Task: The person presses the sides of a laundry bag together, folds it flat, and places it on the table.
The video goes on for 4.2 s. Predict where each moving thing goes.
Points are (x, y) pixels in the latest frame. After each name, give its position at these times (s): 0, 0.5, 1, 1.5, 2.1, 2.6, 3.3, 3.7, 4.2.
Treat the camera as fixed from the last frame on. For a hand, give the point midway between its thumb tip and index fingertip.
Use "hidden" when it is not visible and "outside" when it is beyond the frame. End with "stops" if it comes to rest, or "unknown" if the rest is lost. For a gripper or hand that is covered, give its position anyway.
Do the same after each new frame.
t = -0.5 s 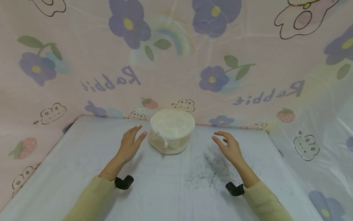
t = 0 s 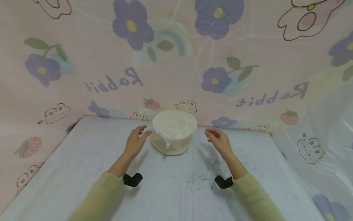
round cream mesh laundry bag: (174, 132) (174, 132) (174, 132) (174, 132) (175, 133) (178, 137) (182, 144) (182, 148) (183, 150)
left hand: (149, 128) (151, 125) (154, 125) (157, 127) (158, 127) (160, 129) (164, 131) (165, 134) (166, 136)
right hand: (207, 131) (201, 125) (195, 123) (194, 123) (196, 124) (199, 128) (204, 135) (205, 139) (207, 141)

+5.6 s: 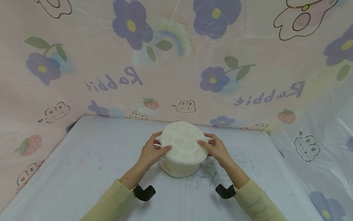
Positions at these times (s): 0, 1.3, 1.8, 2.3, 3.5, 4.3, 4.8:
left hand: (167, 140) (165, 141) (165, 142) (163, 141) (175, 143) (177, 147) unknown
right hand: (203, 138) (203, 150) (202, 153) (205, 149) (194, 144) unknown

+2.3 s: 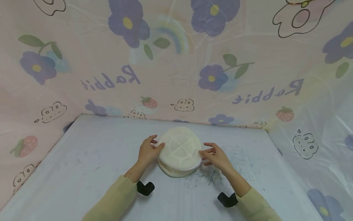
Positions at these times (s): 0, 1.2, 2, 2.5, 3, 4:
left hand: (161, 140) (174, 142) (175, 147) unknown
right hand: (203, 148) (193, 143) unknown

